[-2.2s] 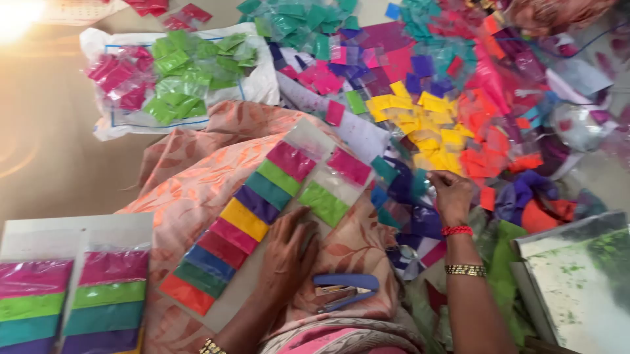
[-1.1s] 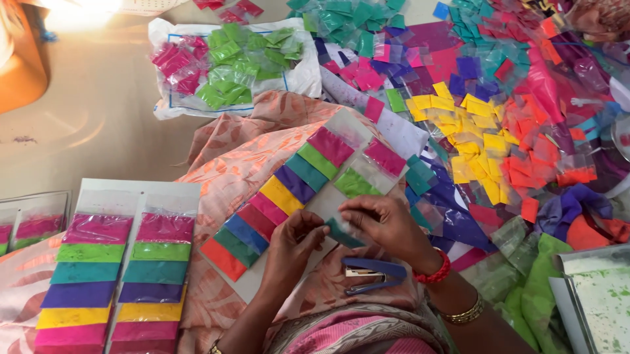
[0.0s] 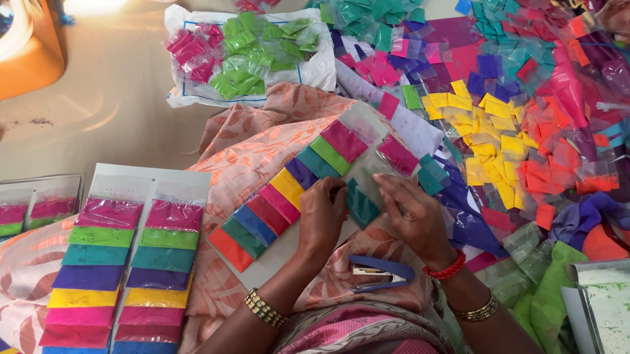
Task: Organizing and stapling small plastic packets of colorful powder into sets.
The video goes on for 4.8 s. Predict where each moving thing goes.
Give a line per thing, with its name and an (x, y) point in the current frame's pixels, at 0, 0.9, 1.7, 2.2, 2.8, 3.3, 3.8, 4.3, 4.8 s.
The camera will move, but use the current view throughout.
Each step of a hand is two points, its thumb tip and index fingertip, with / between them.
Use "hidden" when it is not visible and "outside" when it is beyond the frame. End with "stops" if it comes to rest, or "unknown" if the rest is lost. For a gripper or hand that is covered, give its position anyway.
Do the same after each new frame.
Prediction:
left hand: (346, 187)/(344, 186) (361, 240)/(360, 221) (358, 236)/(354, 218) (358, 235)/(354, 218) (359, 237)/(358, 214) stops
right hand: (385, 194)/(378, 176) (374, 209)/(370, 189) (396, 194)/(395, 179) (395, 193)/(395, 179) (378, 221)/(366, 198) stops

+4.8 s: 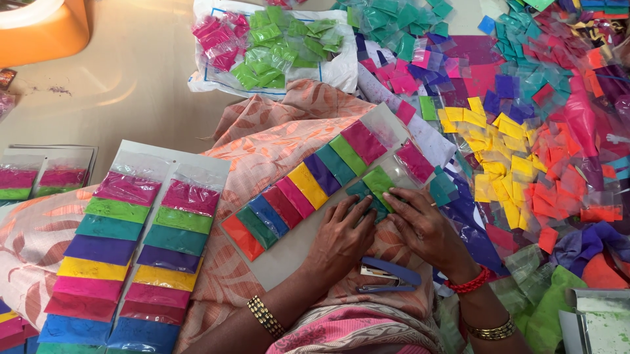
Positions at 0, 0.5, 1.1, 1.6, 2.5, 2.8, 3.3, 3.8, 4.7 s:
teal powder packet: (365, 197) (370, 194) (371, 191) (372, 191) (372, 188) stops
blue stapler: (389, 275) (389, 275) (389, 275) (389, 275) (389, 275) (389, 275) (389, 275) (389, 275) (396, 261)
left hand: (371, 232)/(372, 211) (371, 238)/(377, 209) (371, 232)/(376, 204) (371, 226)/(375, 199) (371, 224)/(376, 197) stops
right hand: (391, 220)/(385, 195) (420, 195)/(415, 171) (403, 211)/(388, 192) (406, 210)/(389, 191) (405, 209)/(390, 188) (406, 208)/(391, 187) (406, 208)/(392, 185) (405, 208)/(390, 183) (392, 284)/(388, 241)

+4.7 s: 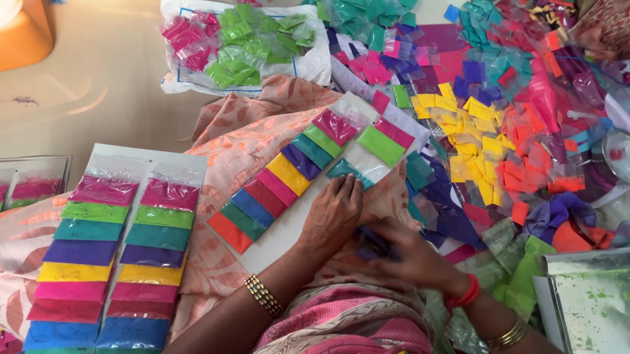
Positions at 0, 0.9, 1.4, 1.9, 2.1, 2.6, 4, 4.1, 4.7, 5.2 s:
teal powder packet: (350, 172) (348, 170) (350, 166) (346, 166) (345, 166) (346, 168) (358, 165) stops
blue stapler: (376, 244) (399, 188) (394, 180) (396, 180) (393, 181) (390, 183) (379, 252) stops
partly filled card of powder packets: (309, 183) (309, 182) (310, 179) (308, 177) (309, 175) (307, 177) (316, 174) (320, 170) stops
left hand: (354, 206)/(355, 179) (353, 201)/(354, 176) (356, 201)/(357, 174) (362, 201)/(361, 192) (361, 200)/(359, 192) (359, 200)/(357, 195) (360, 212)/(364, 184) (356, 214)/(360, 188) (353, 220)/(356, 186) (350, 210)/(353, 184)
right hand: (372, 265)/(366, 224) (395, 172)/(385, 182) (384, 166)/(384, 180) (383, 166)/(388, 182) (381, 167)/(391, 187) (381, 171)/(384, 183) (391, 162)/(394, 166) (391, 161)/(393, 163) (417, 176)/(413, 172) (402, 248)/(390, 216)

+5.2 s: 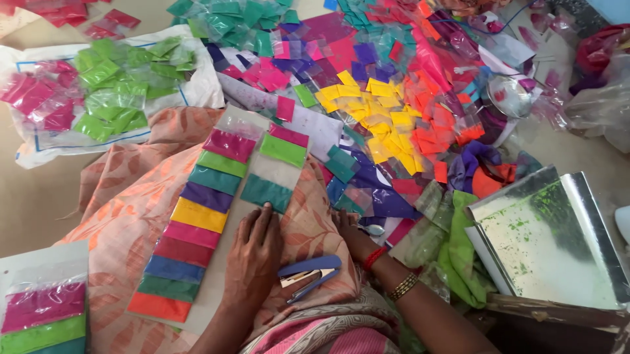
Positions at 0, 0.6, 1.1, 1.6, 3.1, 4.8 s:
left hand: (276, 239)/(272, 213) (277, 238)/(274, 215) (278, 244)/(275, 218) (277, 241)/(274, 217) (287, 245)/(284, 218) unknown
right hand: (354, 242)/(334, 214) (350, 200)/(349, 192) (349, 192)/(346, 177) (382, 185)/(381, 175) (361, 180)/(352, 170) (307, 90)/(307, 81)

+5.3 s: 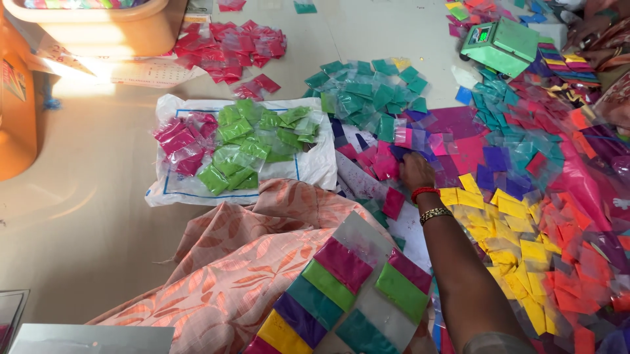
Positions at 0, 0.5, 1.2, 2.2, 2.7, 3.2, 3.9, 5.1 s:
teal powder packet: (368, 331) (368, 331) (368, 331) (368, 331) (383, 327) (360, 351) (364, 341) (357, 350)
purple powder packet: (400, 152) (418, 166) (462, 262) outside outside outside outside outside
right hand: (402, 162)/(404, 161) (429, 189)/(431, 189) (505, 273)/(504, 265) outside (408, 352)/(403, 328) outside outside/(378, 353) outside

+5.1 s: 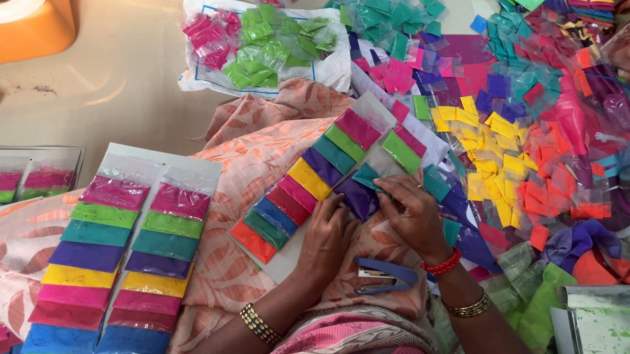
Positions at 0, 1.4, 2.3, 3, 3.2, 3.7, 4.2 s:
teal powder packet: (368, 177) (366, 180) (369, 175) (386, 159) stops
purple powder packet: (357, 197) (355, 198) (358, 188) stops
left hand: (356, 223)/(348, 209) (357, 223)/(351, 206) (360, 230)/(361, 201) (363, 236)/(367, 199) (365, 239)/(367, 199) (361, 227)/(364, 195) (368, 217)/(369, 192)
right hand: (380, 195)/(377, 181) (373, 208)/(371, 187) (384, 194)/(379, 174) (390, 201)/(381, 184) (390, 202)/(380, 186) (397, 200)/(380, 183) (397, 198)/(381, 184)

